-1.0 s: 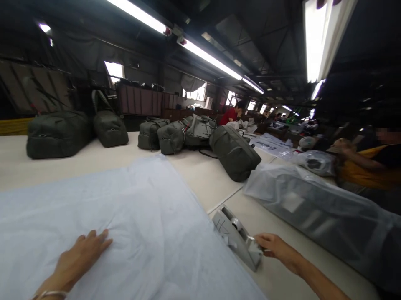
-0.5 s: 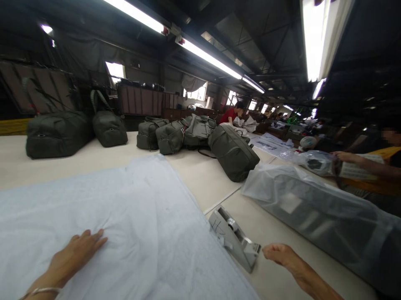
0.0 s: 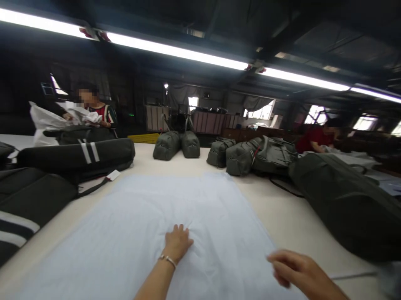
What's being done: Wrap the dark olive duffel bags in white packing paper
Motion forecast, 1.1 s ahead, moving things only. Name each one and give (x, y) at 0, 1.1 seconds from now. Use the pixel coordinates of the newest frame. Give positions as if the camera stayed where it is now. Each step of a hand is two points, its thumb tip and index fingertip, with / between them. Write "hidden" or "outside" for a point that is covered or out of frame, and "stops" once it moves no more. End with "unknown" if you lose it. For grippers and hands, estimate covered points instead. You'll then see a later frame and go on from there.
right hand: (255, 257)/(247, 242) (196, 205)/(196, 198)

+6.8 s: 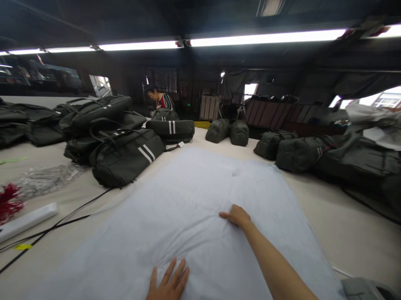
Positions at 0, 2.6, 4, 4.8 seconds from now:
right hand: (222, 209)/(231, 210) outside outside outside

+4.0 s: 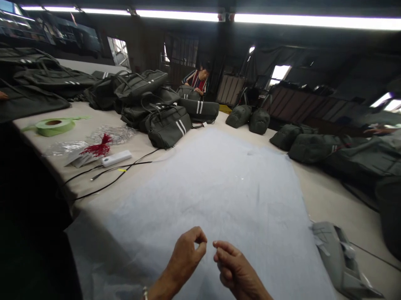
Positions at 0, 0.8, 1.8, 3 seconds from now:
small strip of clear tape: (210, 242) (219, 246) (218, 244) (214, 242)
left hand: (205, 243)/(205, 246) (213, 240)/(216, 245) (212, 236)/(207, 236) (194, 227)/(193, 231)
right hand: (219, 248)/(215, 244) (228, 256)/(220, 239) (243, 253)/(228, 247) (216, 231)/(219, 212)

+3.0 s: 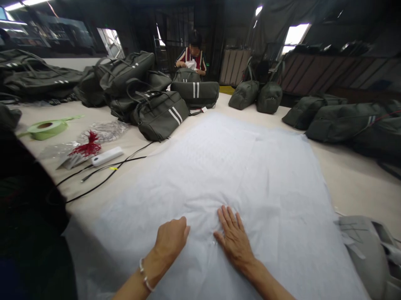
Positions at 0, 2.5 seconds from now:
white packing paper sheet: (213, 204) (220, 210)
left hand: (190, 227)/(190, 231) outside/(192, 271)
right hand: (217, 229)/(220, 208) outside

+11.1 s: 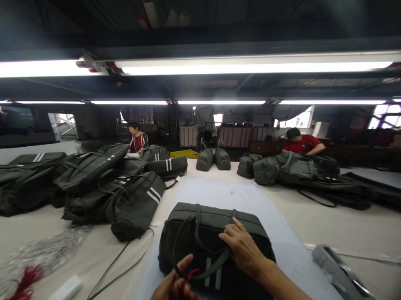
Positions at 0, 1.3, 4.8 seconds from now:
white packing paper sheet: (216, 197) (216, 197) (209, 228)
dark olive duffel bag with white stripes and tag: (215, 248) (213, 232) (201, 237)
right hand: (236, 247)/(220, 240) (209, 183)/(209, 180) unknown

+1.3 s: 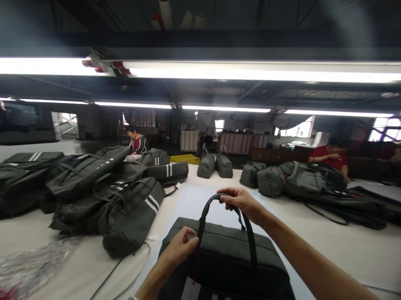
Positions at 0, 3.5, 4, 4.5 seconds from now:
white packing paper sheet: (204, 207) (214, 248) (214, 257) (215, 248)
dark olive duffel bag with white stripes and tag: (226, 262) (213, 271) stops
left hand: (195, 244)/(196, 242) (174, 242)/(183, 242) (163, 261)/(176, 264) unknown

